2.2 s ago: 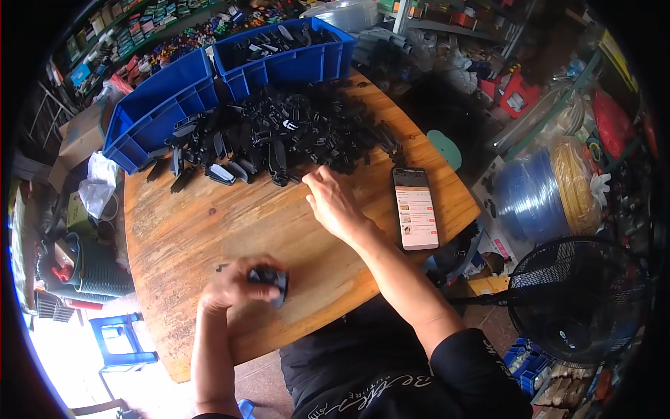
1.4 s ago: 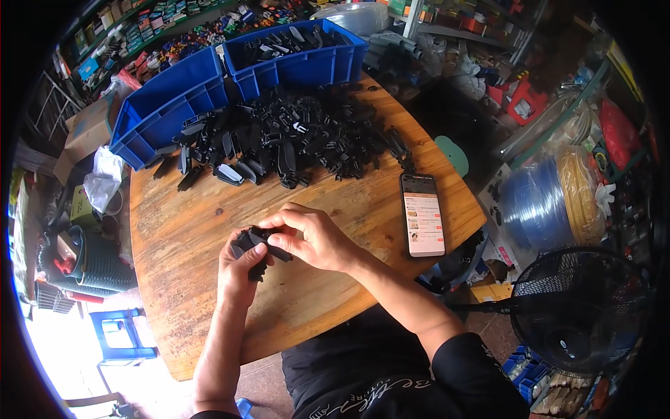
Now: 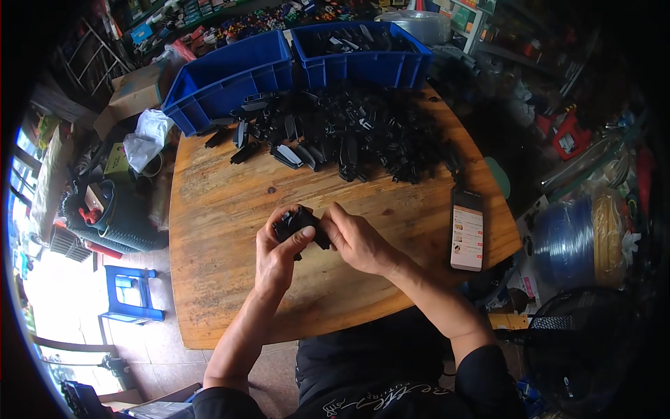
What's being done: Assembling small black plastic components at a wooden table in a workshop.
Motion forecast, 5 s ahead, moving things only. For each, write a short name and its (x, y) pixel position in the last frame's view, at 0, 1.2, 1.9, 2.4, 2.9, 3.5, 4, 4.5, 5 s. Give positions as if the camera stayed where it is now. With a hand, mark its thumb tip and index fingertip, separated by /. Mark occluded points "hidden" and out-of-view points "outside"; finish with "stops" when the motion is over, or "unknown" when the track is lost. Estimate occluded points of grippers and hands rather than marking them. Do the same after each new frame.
bunch of black plastic parts: (300, 227) (290, 225) (290, 227) (282, 225) (280, 226) (281, 224) (279, 226) (304, 200) (391, 27)
left hand: (310, 226)/(303, 210) (290, 221)/(294, 208) (300, 228)/(298, 211) (294, 222)/(288, 207) (284, 222)/(279, 206) (285, 221)/(279, 203) (286, 224)/(279, 205) (280, 212)/(294, 187) (296, 248)/(299, 228)
right hand: (322, 220)/(332, 223) (356, 183)/(351, 180) (302, 212)/(303, 202) (300, 214)/(299, 202) (301, 217)/(303, 210) (309, 215)/(317, 217) (301, 223)/(312, 218) (296, 223)/(301, 182) (380, 30)/(389, 32)

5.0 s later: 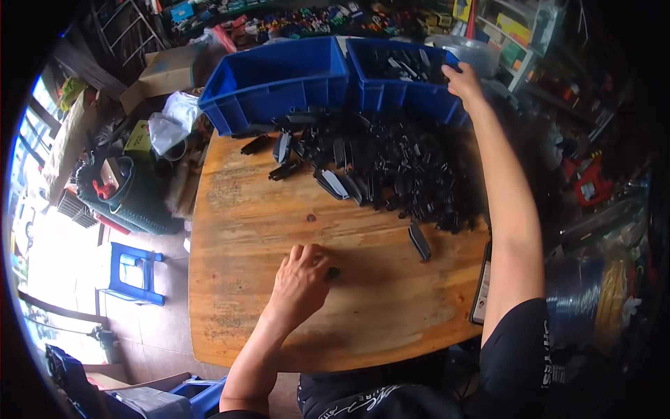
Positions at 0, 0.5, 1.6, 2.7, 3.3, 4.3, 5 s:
bunch of black plastic parts: hidden hidden (362, 274) (349, 274) (345, 276) (296, 255) (333, 279)
long black plastic part: (419, 242) (386, 291) (353, 305) (353, 305) (353, 305) (337, 291) (356, 273)
left hand: (326, 282)/(332, 262) (374, 283)/(372, 248) (362, 277)/(353, 263) (355, 283)/(339, 266) (348, 278)/(332, 261) (302, 255)/(302, 238) (334, 252)/(359, 269)
right hand: (439, 64)/(447, 67) (385, 292)/(380, 279) (380, 280)/(378, 257) (364, 283)/(364, 268) (364, 289)/(362, 282) (348, 295)/(346, 286) (371, 274)/(374, 261)

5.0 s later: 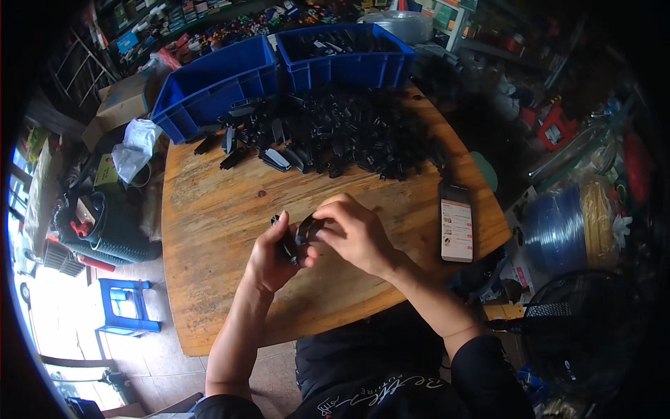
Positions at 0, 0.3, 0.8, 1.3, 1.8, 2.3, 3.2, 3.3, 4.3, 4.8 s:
bunch of black plastic parts: (288, 241) (285, 225) (284, 229) (287, 225) (288, 224) (276, 219) (288, 228) (288, 228) (289, 227) (278, 224)
left hand: (284, 215)/(311, 227) (276, 214)/(287, 209) (282, 219)/(291, 213) (290, 222)/(291, 208) (292, 225)/(294, 214) (280, 221)/(278, 204) (297, 232)/(295, 219) (295, 230)/(293, 216) (299, 232)/(296, 219) (289, 227)/(285, 208)
right hand: (322, 229)/(320, 214) (364, 168)/(361, 167) (343, 202)/(337, 203) (328, 207)/(330, 201) (303, 221)/(300, 208) (304, 233)/(305, 223) (304, 228)/(306, 214) (304, 229)/(306, 215) (303, 224)/(304, 215) (302, 223)/(306, 223)

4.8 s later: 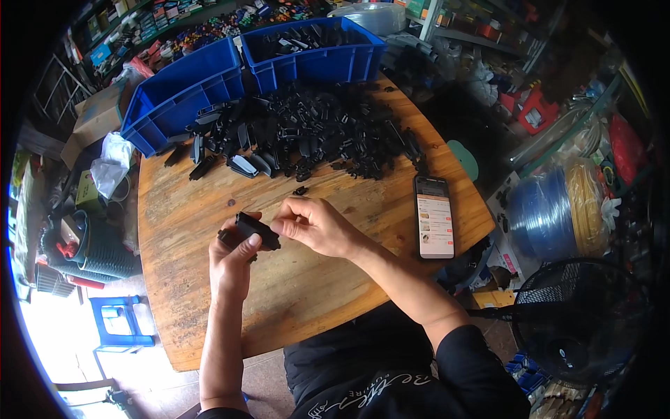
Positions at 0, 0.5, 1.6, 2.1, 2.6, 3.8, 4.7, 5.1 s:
bunch of black plastic parts: (249, 234) (261, 234) (249, 198) (261, 212) (265, 214) (221, 215) (256, 218) (255, 218)
long black plastic part: hidden hidden hidden (233, 196) (233, 196) (230, 198) (272, 211) (273, 212)
left hand: (260, 236)/(256, 216) (273, 236)/(268, 218) (262, 197)/(251, 185) (261, 205)/(271, 199) (283, 215)/(278, 204) (224, 206)/(226, 195) (262, 213)/(261, 198) (262, 210)/(258, 199)
right hand: (273, 231)/(278, 231) (276, 225)/(276, 227) (295, 201)/(295, 189) (293, 201)/(291, 191) (291, 217)/(291, 204) (244, 205)/(249, 199) (281, 205)/(277, 191) (283, 208)/(286, 207)

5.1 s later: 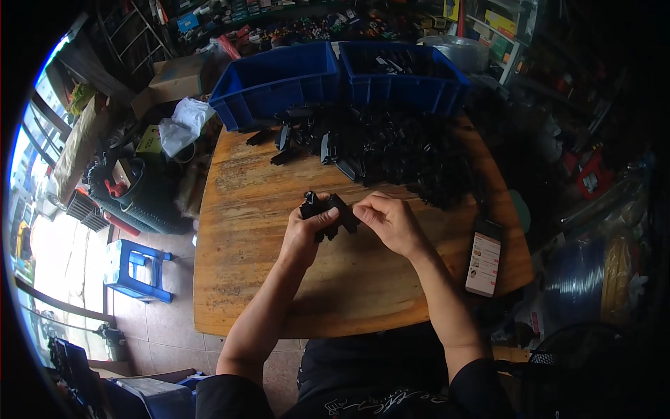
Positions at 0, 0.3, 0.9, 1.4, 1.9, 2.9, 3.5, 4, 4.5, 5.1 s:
bunch of black plastic parts: (327, 214) (322, 218) (333, 183) (380, 59) hidden hidden hidden hidden hidden hidden
pile of black plastic parts: (381, 150) (381, 150) (381, 150) (381, 150) (381, 150) (373, 158) (364, 189) (363, 198) (357, 193) (349, 186)
left hand: (336, 208)/(333, 198) (333, 210)/(331, 199) (326, 158)/(342, 160) (385, 63)/(387, 60) (424, 75)/(411, 61) (307, 164)/(301, 151) (311, 141)/(307, 130) (286, 142)/(286, 138) (299, 158)/(299, 148) (379, 253)/(385, 207)
right hand: (356, 211)/(358, 212) (346, 218)/(353, 221) (407, 199)/(403, 197) (378, 220)/(379, 218) (363, 270)/(363, 263) (373, 127)/(383, 120) (324, 134)/(335, 124) (323, 140)/(332, 141) (371, 136)/(379, 129) (393, 146)/(402, 134)

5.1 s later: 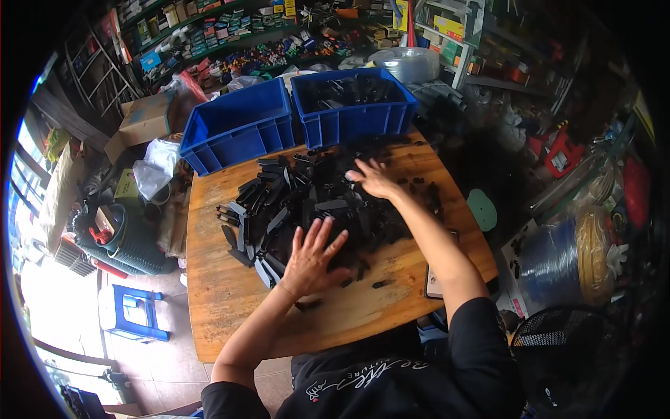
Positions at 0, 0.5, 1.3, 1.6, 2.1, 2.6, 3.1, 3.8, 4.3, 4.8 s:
long black plastic part: hidden hidden hidden hidden (331, 265) (323, 262) (315, 267) (333, 275) (339, 278) (336, 273)
small black plastic clip: (381, 284) (381, 284) (381, 284) (381, 284) (381, 284) (381, 284) (381, 284) (358, 282) (356, 277) (349, 271)
left hand: (346, 273)/(345, 232) (328, 294)/(328, 260) (310, 275)/(309, 263) (322, 275)/(326, 266) (322, 266)/(323, 265) (317, 268)/(313, 260) (308, 276)/(318, 250) (328, 272)/(335, 266) (332, 276)/(338, 269) (328, 274)/(333, 263)
right hand: (350, 172)/(359, 157) (409, 187)/(421, 176) (374, 158)/(375, 150) (388, 277)/(384, 266) (385, 300)/(384, 288) (467, 289)/(466, 283) (429, 290)/(429, 283) (366, 287)/(366, 278) (362, 281)/(366, 271) (355, 275)/(353, 261)

